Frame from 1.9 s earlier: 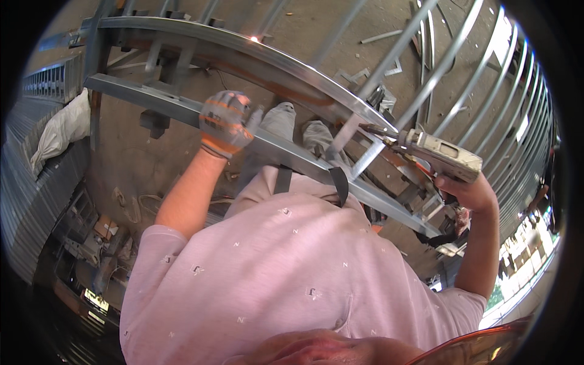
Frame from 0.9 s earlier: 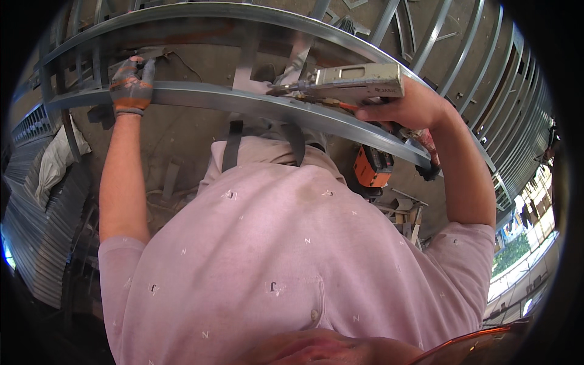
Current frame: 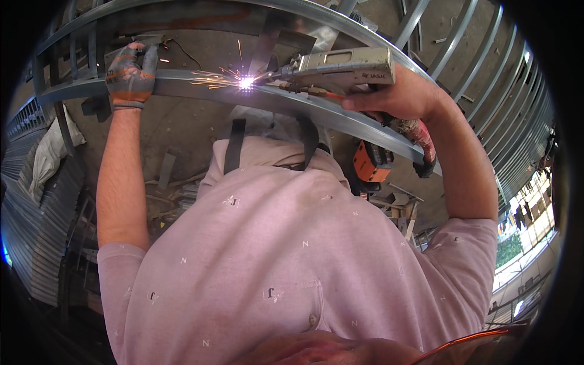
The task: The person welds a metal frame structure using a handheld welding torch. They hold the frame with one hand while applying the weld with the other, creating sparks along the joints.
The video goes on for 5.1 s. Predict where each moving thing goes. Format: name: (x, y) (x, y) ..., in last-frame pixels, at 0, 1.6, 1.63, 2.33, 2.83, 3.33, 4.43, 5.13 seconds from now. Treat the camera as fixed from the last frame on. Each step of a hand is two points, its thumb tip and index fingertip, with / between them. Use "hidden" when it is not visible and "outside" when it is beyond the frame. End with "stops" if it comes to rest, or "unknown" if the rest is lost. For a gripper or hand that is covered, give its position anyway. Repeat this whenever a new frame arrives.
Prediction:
beige handheld welding torch with cable: (341, 69) (390, 87) (391, 90) (386, 99) (384, 98) (386, 98) (378, 110) (368, 105)
left hand: (150, 48)/(144, 46) (147, 48)/(143, 45) (148, 49)/(143, 46) (144, 46)/(138, 47) (144, 47)/(138, 47) (143, 47)/(135, 47) (148, 35)/(141, 35) (156, 27)/(145, 29)
right hand: (343, 105)/(341, 90) (391, 125)/(383, 99) (394, 128)/(385, 101) (388, 133)/(382, 106) (387, 134)/(379, 103) (389, 135)/(381, 104) (383, 133)/(392, 114) (374, 123)/(383, 111)

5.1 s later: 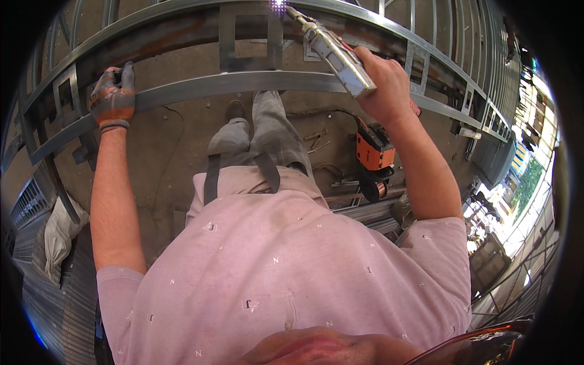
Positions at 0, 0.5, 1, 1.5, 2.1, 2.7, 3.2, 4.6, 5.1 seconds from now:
beige handheld welding torch with cable: (339, 60) (342, 59) (343, 58) (333, 60) (288, 48) (285, 48) (288, 48) (498, 140) (547, 158)
left hand: (129, 65)/(119, 71) (129, 64)/(119, 69) (129, 64)/(119, 69) (131, 65)/(122, 69) (135, 65)/(125, 68) (138, 62)/(127, 66) (140, 60)/(129, 64) (137, 55)/(127, 61) (148, 64)/(140, 67)
right hand: (353, 75)/(355, 58) (355, 73)/(357, 56) (356, 72)/(359, 56) (348, 75)/(350, 56) (312, 66)/(310, 45) (309, 63)/(309, 46) (313, 64)/(313, 46) (462, 136)/(470, 127) (529, 165)/(531, 151)

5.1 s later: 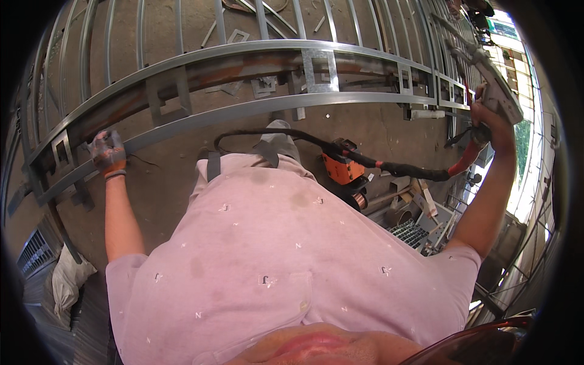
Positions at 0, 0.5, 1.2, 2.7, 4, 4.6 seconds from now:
beige handheld welding torch with cable: (493, 84) (357, 64) (339, 71) (346, 70) (365, 79) (366, 79)
left hand: (114, 129)/(110, 131) (228, 96)/(221, 94) (226, 99)/(219, 100) (219, 101)/(213, 99) (215, 103)/(209, 102) (215, 104)/(208, 103)
right hand: (473, 105)/(472, 89) (377, 82)/(365, 74) (365, 87)/(347, 82) (369, 86)/(353, 81) (387, 92)/(370, 83) (388, 93)/(371, 82)

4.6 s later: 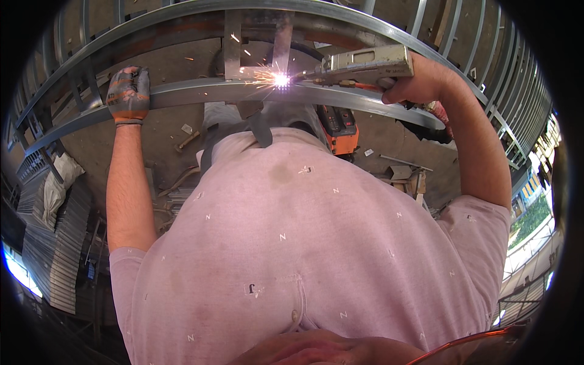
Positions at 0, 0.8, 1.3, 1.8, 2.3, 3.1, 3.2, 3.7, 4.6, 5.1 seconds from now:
beige handheld welding torch with cable: (365, 66) (395, 65) (350, 79) (348, 73) (346, 71) (352, 73) (351, 75) (298, 64) (298, 56) (302, 57)
left hand: (143, 70)/(137, 69) (143, 67)/(137, 66) (150, 60)/(142, 58) (152, 56)/(144, 52) (154, 54)/(144, 51) (153, 54)/(144, 51) (154, 54)/(145, 50) (158, 54)/(148, 50) (162, 54)/(151, 52) (163, 54)/(151, 51)
right hand: (390, 104)/(373, 74) (395, 99)/(391, 71) (361, 95)/(362, 80) (359, 91)/(362, 80) (359, 90)/(365, 76) (363, 92)/(366, 77) (362, 94)/(366, 80) (318, 80)/(319, 64) (319, 74)/(321, 61) (323, 75)/(324, 62)

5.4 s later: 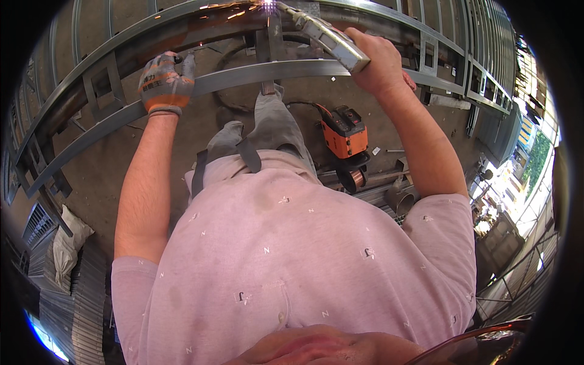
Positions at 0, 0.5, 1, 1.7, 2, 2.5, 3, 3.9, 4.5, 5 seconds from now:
beige handheld welding torch with cable: (330, 41) (337, 41) (395, 46) hidden outside outside outside outside outside outside
left hand: (189, 57)/(174, 56) (189, 58)/(175, 57) (183, 68)/(173, 68) (182, 73)/(175, 72) (186, 74)/(178, 69) (189, 77)/(177, 70) (185, 79)/(179, 71) (185, 81)/(178, 70) (184, 82)/(179, 71) (188, 78)/(179, 69)
right hand: (350, 54)/(348, 40) (355, 55)/(352, 40) (400, 67)/(397, 49) unknown

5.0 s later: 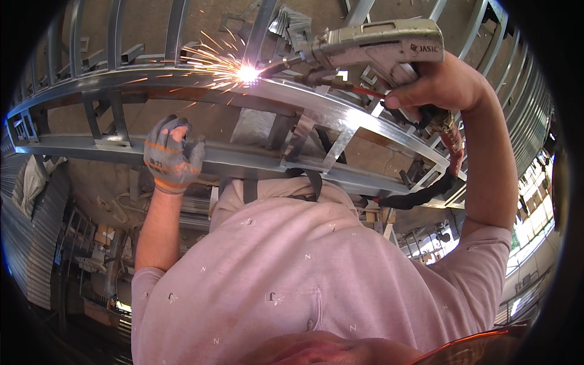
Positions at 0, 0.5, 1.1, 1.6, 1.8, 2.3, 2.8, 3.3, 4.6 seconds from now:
beige handheld welding torch with cable: (379, 47) (425, 83) (415, 81) (416, 80) (416, 80) (416, 80) (419, 84) (416, 81) (440, 110)
left hand: (195, 135)/(188, 126) (188, 131)/(182, 123) (182, 130)/(179, 124) (179, 130)/(178, 123) (179, 130)/(178, 123) (178, 131)/(177, 123) (176, 130)/(175, 121) (174, 128)/(172, 122) (167, 126)/(162, 119)
right hand: (389, 105)/(380, 84) (429, 132)/(421, 109) (422, 132)/(413, 112) (422, 134)/(411, 111) (421, 133)/(412, 112) (421, 130)/(414, 112) (423, 133)/(413, 110) (426, 132)/(414, 105) (443, 153)/(435, 133)

